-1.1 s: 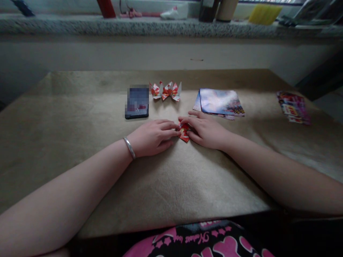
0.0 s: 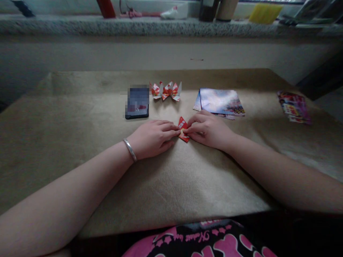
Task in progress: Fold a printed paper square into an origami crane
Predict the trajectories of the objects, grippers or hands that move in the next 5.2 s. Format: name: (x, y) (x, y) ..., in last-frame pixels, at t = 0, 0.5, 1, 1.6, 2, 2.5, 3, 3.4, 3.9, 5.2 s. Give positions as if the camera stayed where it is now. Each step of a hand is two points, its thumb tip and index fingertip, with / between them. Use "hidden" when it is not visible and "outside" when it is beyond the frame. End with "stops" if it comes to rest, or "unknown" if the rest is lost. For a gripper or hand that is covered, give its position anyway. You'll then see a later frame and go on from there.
left hand: (174, 143)/(181, 134) (173, 142)/(185, 137) (171, 141)/(184, 136) (169, 141)/(185, 137) (169, 141)/(182, 135) (171, 141)/(181, 132) (168, 132)/(172, 125) (170, 133)/(171, 133) stops
right hand: (188, 134)/(185, 135) (192, 143)/(187, 145) (189, 135)/(184, 135) (188, 129)/(181, 121) (190, 129)/(183, 117) (186, 143)/(187, 131) (193, 137)/(186, 133) (187, 134)/(185, 133) (187, 133)/(184, 133) (181, 135)/(180, 134)

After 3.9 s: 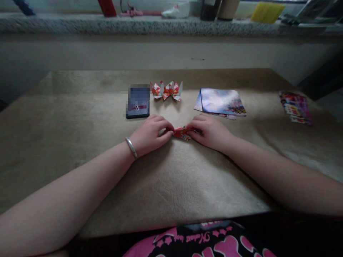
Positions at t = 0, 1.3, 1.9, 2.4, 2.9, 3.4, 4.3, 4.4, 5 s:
right hand: (189, 133)/(186, 132) (183, 134)/(182, 133) (182, 133)/(182, 135) (181, 135)/(182, 137) (188, 135)/(189, 136) (192, 135)/(194, 136) (191, 132)/(190, 133) (191, 129)/(191, 128) (186, 130)/(185, 125)

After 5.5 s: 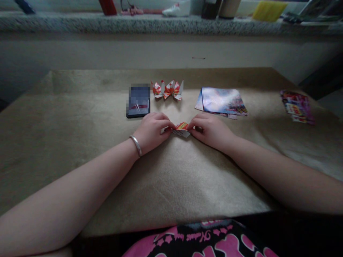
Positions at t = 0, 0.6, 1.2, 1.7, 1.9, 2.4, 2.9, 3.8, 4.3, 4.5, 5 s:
left hand: (171, 130)/(174, 130) (170, 132)/(171, 133) (172, 131)/(178, 126) (176, 136)/(183, 133) (177, 137)/(181, 131) (177, 145)/(186, 131) (177, 144)/(188, 133) (177, 140)/(185, 135) (177, 138)/(185, 133) (176, 138)/(187, 134) (174, 138)/(184, 134)
right hand: (190, 131)/(188, 132) (196, 138)/(196, 137) (193, 133)/(190, 133) (193, 131)/(190, 133) (191, 133)/(188, 130) (188, 135)/(184, 125) (187, 132)/(182, 120) (190, 129)/(188, 123) (188, 132)/(185, 121) (188, 131)/(183, 121) (190, 133)/(183, 133)

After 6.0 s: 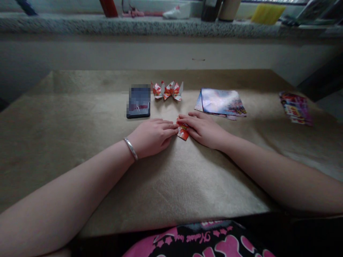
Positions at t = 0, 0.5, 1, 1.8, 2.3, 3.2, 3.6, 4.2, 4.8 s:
red printed origami paper: (183, 131) (178, 127) (178, 126) (179, 126) (179, 125) (180, 130) (181, 130) (182, 128) (179, 132)
left hand: (171, 137)/(180, 132) (176, 132)/(172, 127) (174, 132)/(175, 120) (174, 128)/(175, 127) (173, 127)/(177, 127) (171, 130)/(175, 130) (168, 132)/(174, 132) (172, 134)/(174, 133) (172, 131)/(170, 128)
right hand: (186, 129)/(177, 122) (183, 133)/(181, 123) (181, 133)/(180, 123) (183, 128)/(182, 129) (185, 128)/(181, 129) (190, 130)/(185, 132) (195, 129)/(190, 133) (188, 128)/(187, 125) (185, 136)/(179, 127)

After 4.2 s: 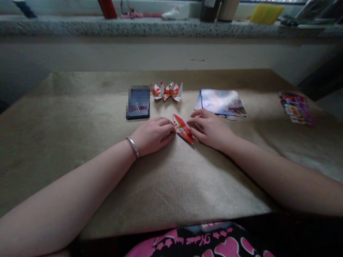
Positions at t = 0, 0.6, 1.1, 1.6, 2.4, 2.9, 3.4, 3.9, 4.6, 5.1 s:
left hand: (172, 135)/(175, 134) (173, 132)/(171, 129) (172, 134)/(170, 131) (171, 129)/(173, 129) (168, 130)/(174, 133) (176, 139)/(179, 139) (175, 132)/(175, 132) (175, 132)/(173, 123) (174, 130)/(176, 129) (175, 132)/(179, 133)
right hand: (189, 129)/(187, 126) (185, 137)/(180, 127) (188, 137)/(180, 127) (191, 129)/(184, 130) (189, 136)/(182, 136) (188, 132)/(185, 131) (185, 132)/(186, 121) (185, 132)/(184, 124) (184, 131)/(183, 131) (187, 133)/(182, 134)

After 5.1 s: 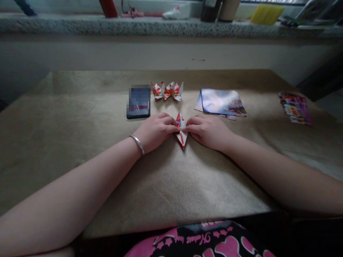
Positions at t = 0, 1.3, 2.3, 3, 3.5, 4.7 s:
left hand: (177, 131)/(180, 132) (174, 136)/(178, 135) (173, 132)/(173, 134) (176, 133)/(179, 132) (177, 134)/(180, 132) (179, 135)/(174, 137)
right hand: (188, 132)/(183, 133) (188, 138)/(187, 128) (197, 130)/(194, 132) (186, 135)/(184, 133) (184, 134)/(185, 135) (183, 135)/(185, 137)

